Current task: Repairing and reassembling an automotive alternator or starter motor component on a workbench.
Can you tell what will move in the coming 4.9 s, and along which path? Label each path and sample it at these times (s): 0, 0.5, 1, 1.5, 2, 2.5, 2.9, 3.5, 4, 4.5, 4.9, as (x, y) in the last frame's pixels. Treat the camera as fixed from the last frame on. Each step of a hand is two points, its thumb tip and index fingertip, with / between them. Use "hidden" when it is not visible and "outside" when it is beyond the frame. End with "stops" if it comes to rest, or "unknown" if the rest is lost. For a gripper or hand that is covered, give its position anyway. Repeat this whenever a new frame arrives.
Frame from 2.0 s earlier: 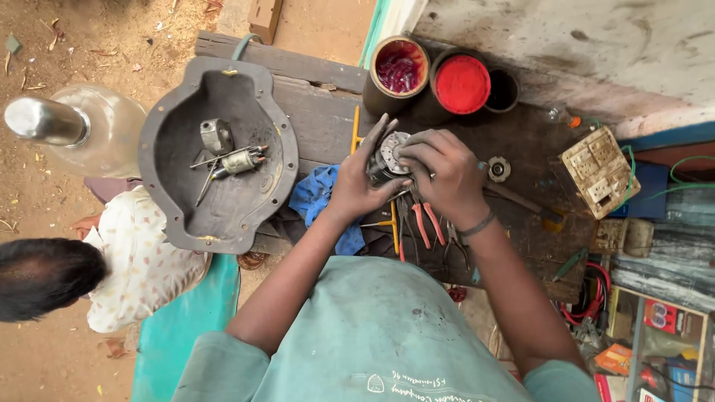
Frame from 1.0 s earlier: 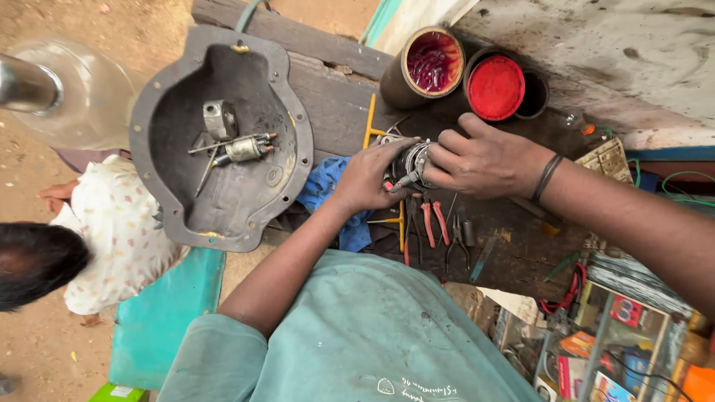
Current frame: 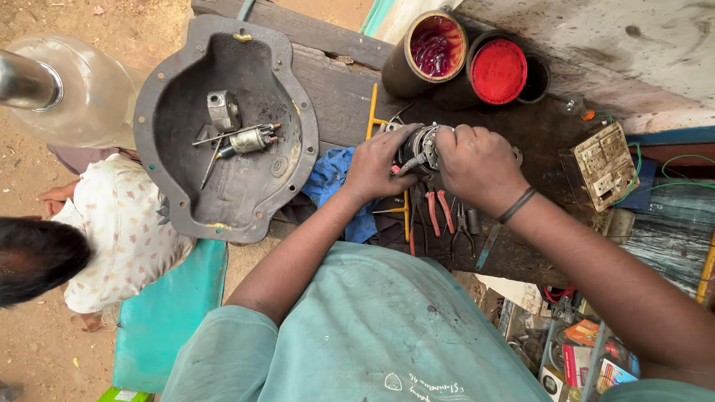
starter motor assembly: (420, 151) (435, 153) (429, 154) (428, 152) (416, 153) (439, 158) (519, 249) (508, 288) (507, 306) (512, 302) (510, 298)
left hand: (417, 176)/(419, 123) (427, 202)/(420, 118) (423, 183)/(432, 124) (439, 172)/(441, 123) (394, 191)/(381, 138) (411, 188)/(402, 158) (443, 221)/(445, 169) (482, 288)/(506, 210) (474, 325)/(490, 226) (476, 319)/(484, 221) (470, 316)/(491, 253)
right hand: (442, 152)/(448, 147) (454, 164)/(460, 117) (438, 173)/(446, 122) (405, 177)/(450, 126) (394, 171)/(429, 125) (414, 180)/(440, 137) (534, 285)/(504, 197) (530, 334)/(512, 220) (528, 377)/(530, 249) (572, 357)/(555, 239) (574, 337)/(543, 223)

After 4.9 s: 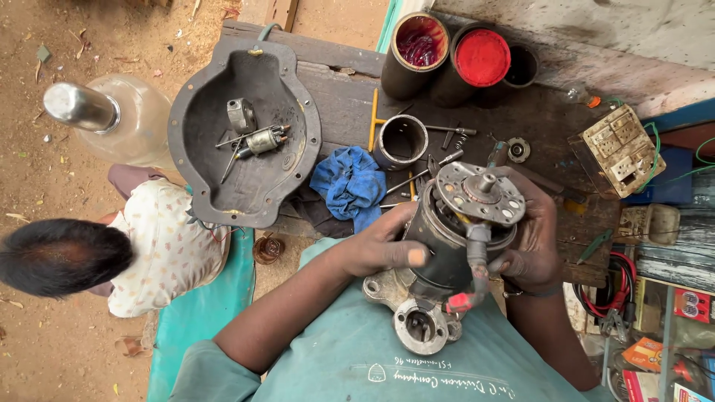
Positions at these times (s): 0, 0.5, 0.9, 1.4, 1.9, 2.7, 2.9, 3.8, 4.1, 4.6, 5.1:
starter motor assembly: (456, 243) (457, 283) (489, 304) (470, 290) (480, 294) (442, 254) (422, 237) (427, 119) (382, 97) (376, 93) (380, 102)
left hand: (417, 258)/(451, 214) (432, 302)/(468, 253) (441, 328)/(492, 283) (438, 318)/(481, 268) (434, 324)/(483, 273) (424, 293)/(450, 227) (410, 270)/(431, 199) (382, 115)/(399, 118) (344, 104)/(375, 104) (340, 107)/(378, 111) (335, 108)/(374, 107)
right hand: (502, 263)/(486, 174) (599, 273)/(564, 211) (564, 287)/(553, 270) (550, 278)/(534, 248) (546, 313)/(535, 270) (555, 216)/(475, 183) (446, 288)/(441, 233) (406, 156)/(422, 124) (372, 146)/(390, 123) (370, 146)/(392, 116) (378, 159)/(390, 148)

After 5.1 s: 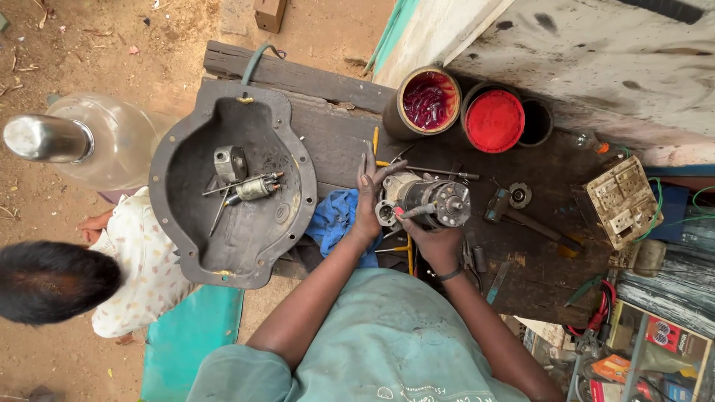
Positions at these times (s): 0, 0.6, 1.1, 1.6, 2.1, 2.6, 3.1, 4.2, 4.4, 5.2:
grey metal end cover: (230, 163) (230, 163) (230, 163) (230, 163) (230, 163) (288, 207) (469, 299) (502, 344) (502, 335) (481, 304)
left hand: (362, 178)/(400, 165) (376, 209)/(362, 195) (355, 240)/(348, 231) (351, 245)/(347, 236) (266, 182)/(221, 177) (303, 221)/(279, 212) (465, 344)/(460, 326) (454, 318)/(481, 302) (459, 313)/(482, 301) (464, 303)/(476, 298)
right hand: (403, 219)/(415, 208) (414, 230)/(447, 201) (456, 261)/(460, 253) (448, 258)/(447, 255) (462, 240)/(459, 236) (454, 258)/(447, 250) (466, 315)/(472, 263) (495, 395)/(530, 340) (494, 381)/(529, 328) (470, 336)/(501, 276)

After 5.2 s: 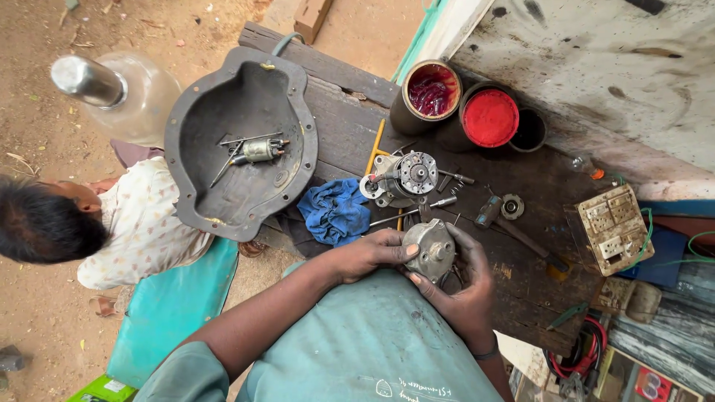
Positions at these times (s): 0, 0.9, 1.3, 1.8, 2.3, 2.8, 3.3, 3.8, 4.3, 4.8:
starter motor assembly: (402, 179) (402, 179) (402, 179) (409, 177) (413, 178) (419, 178) (419, 184) (418, 190) (417, 195) (406, 199)
grey metal end cover: (429, 250) (423, 163) (429, 159) (433, 181) (378, 217) (351, 219) (349, 221) (342, 203) (353, 199) (358, 191)
left hand: (414, 249)/(430, 256) (388, 176)/(397, 171) (375, 183)/(379, 161) (374, 190)/(375, 179) (357, 204)/(371, 193) (358, 202)/(370, 196) (352, 197)/(368, 193) (355, 185)/(373, 184) (373, 203)/(379, 194) (383, 194)/(386, 192)
right hand: (414, 277)/(450, 226) (404, 196)/(446, 154) (413, 193)/(456, 154) (418, 209)/(467, 168) (383, 234)/(407, 200) (373, 227)/(374, 191) (370, 230)/(372, 189) (367, 214)/(351, 169) (377, 189)/(365, 173) (367, 174)/(371, 169)

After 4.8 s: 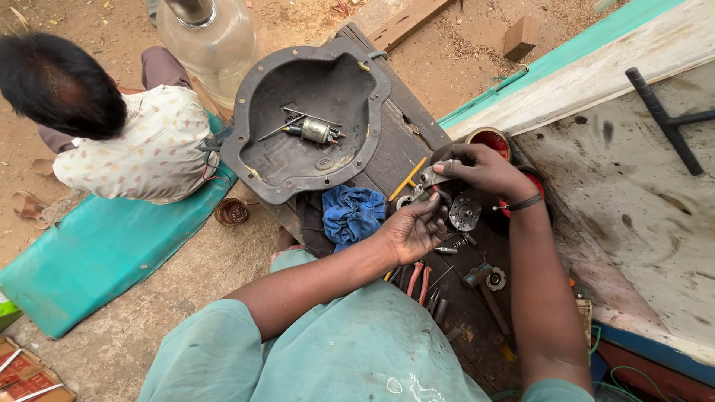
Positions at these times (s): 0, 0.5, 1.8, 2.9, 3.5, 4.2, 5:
starter motor assembly: (452, 209) (451, 205) (435, 211) (433, 211) (434, 210) (435, 208) (430, 213)
grey metal end cover: (438, 175) (445, 173) (451, 187) (460, 192) (472, 196) (471, 186) (467, 191)
left hand: (435, 196)/(437, 196) (438, 196)/(437, 188) (429, 189)/(414, 181) (426, 185)/(428, 185) (438, 185)/(434, 179) (430, 186)/(431, 183) (425, 185)/(428, 186)
right hand: (438, 169)/(436, 170) (445, 170)/(449, 175) (426, 209)/(457, 161) (450, 219)/(458, 167) (441, 216)/(489, 165) (455, 201)/(474, 169) (446, 214)/(470, 181)

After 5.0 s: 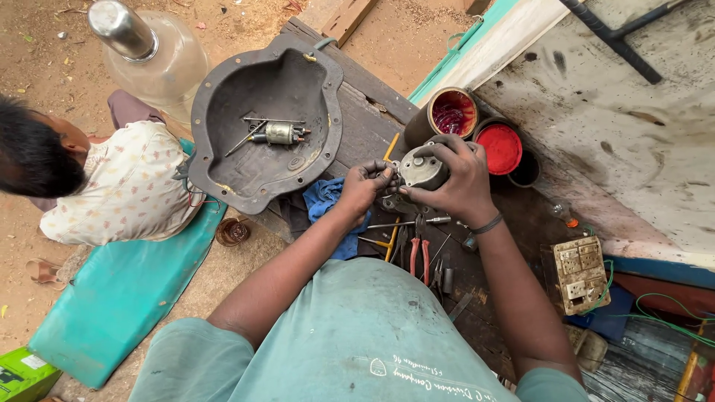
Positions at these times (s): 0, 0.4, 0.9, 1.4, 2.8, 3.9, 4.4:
starter motor assembly: (402, 197) (402, 198) (419, 189) (415, 186) (408, 178) (403, 170) (396, 165)
grey metal end cover: (421, 168) (422, 171) (426, 169) (425, 173) (419, 169) (429, 160) (423, 151)
left hand: (391, 170)/(394, 171) (390, 171)/(393, 172) (421, 195)/(423, 136) (427, 197)/(427, 143) (426, 194)/(435, 141) (400, 179)/(410, 144) (397, 153)/(402, 160)
right hand: (407, 195)/(422, 157) (408, 197)/(421, 156) (434, 197)/(453, 156) (424, 194)/(440, 159) (425, 190)/(434, 157) (402, 175)/(425, 138) (398, 156)/(426, 138)

